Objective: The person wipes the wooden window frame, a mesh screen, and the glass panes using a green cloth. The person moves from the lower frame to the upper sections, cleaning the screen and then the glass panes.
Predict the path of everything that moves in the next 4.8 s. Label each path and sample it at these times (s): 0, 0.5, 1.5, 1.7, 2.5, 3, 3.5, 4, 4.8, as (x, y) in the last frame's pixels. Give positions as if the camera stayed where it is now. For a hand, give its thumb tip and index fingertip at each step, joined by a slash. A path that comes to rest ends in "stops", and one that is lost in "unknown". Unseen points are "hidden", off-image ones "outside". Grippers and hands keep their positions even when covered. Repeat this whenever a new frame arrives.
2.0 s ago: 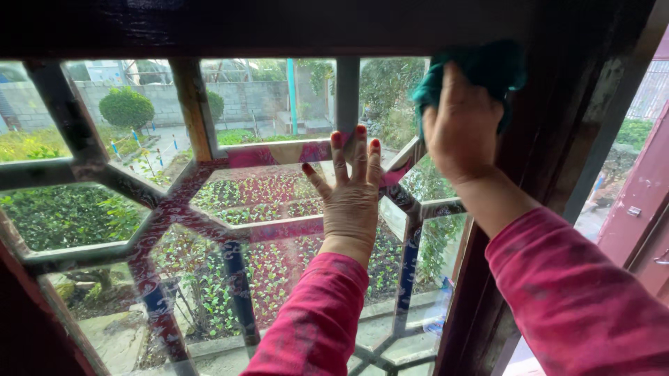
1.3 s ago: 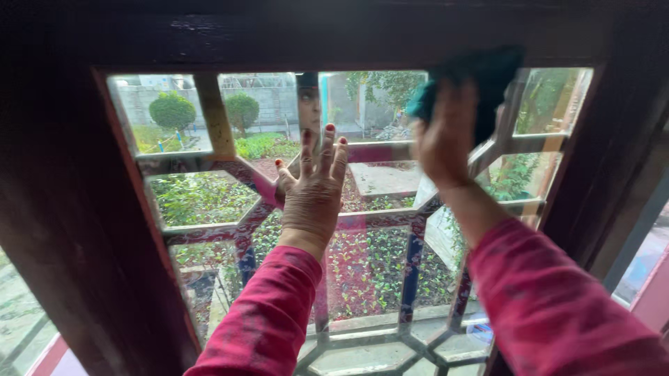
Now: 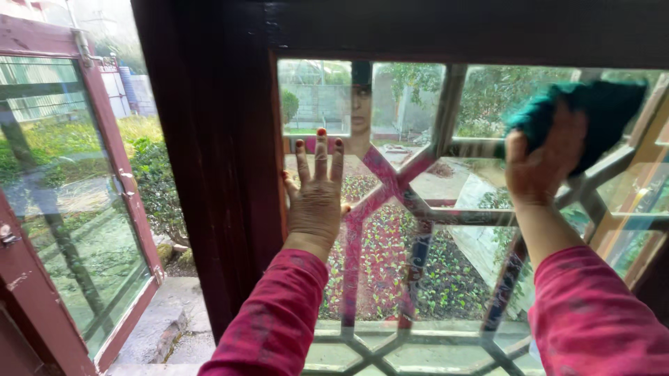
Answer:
green cloth: (575, 123) (339, 93) (311, 179) (362, 198) outside outside (634, 267) (604, 274) (538, 372)
left hand: (354, 207)/(338, 137) (294, 186)/(298, 146) (260, 204)/(263, 163) (266, 209)/(266, 160) (526, 256)/(541, 212) (612, 297)/(606, 246) (617, 317)/(608, 265) (581, 326)/(571, 277) outside/(497, 365)
right hand: (507, 130)/(550, 99) (301, 136)/(308, 81) (281, 225)/(281, 185) (342, 245)/(335, 209) (616, 169)/(665, 131) (611, 246)/(660, 225) (613, 295)/(634, 264) (573, 283)/(612, 263) (517, 372)/(548, 366)

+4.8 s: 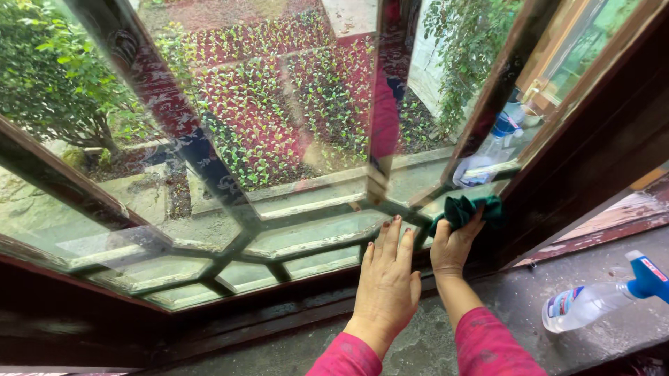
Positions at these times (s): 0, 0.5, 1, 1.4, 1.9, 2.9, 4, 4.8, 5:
green cloth: (467, 214) (442, 219) outside outside outside (540, 74) outside outside outside
left hand: (414, 276)/(407, 229) (374, 289)/(365, 239) (450, 232)/(433, 123) (435, 192)/(413, 62) (321, 143)/outside (446, 209)/(430, 86) (502, 186)/(491, 61) outside outside
right hand: (444, 220)/(480, 204) (438, 214)/(458, 198) (458, 56)/outside (515, 88)/(510, 13) (355, 70)/outside (522, 126)/(493, 100) (523, 44)/outside outside/(647, 309) outside

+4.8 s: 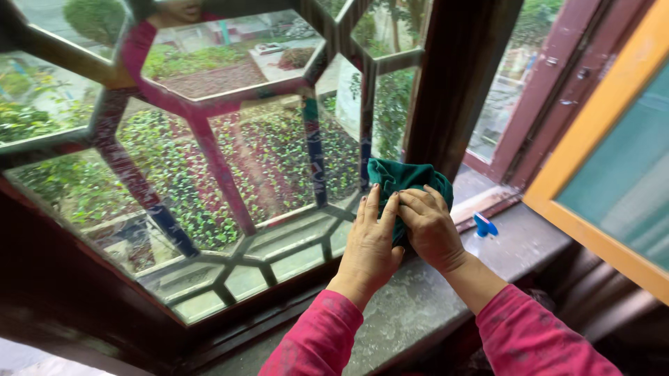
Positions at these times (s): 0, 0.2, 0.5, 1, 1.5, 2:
green cloth: (410, 190) (429, 210) (469, 245) (517, 265) (466, 272) (443, 273)
left hand: (399, 249)/(395, 191) (414, 264)/(415, 207) (446, 264)/(452, 236) (494, 269)/(500, 245) (459, 285)/(446, 258) (455, 289)/(443, 261)
right hand: (405, 214)/(394, 202) (428, 237)/(416, 226) (463, 268)/(465, 257) (521, 283)/(524, 250) (469, 287)/(473, 269) (452, 295)/(454, 281)

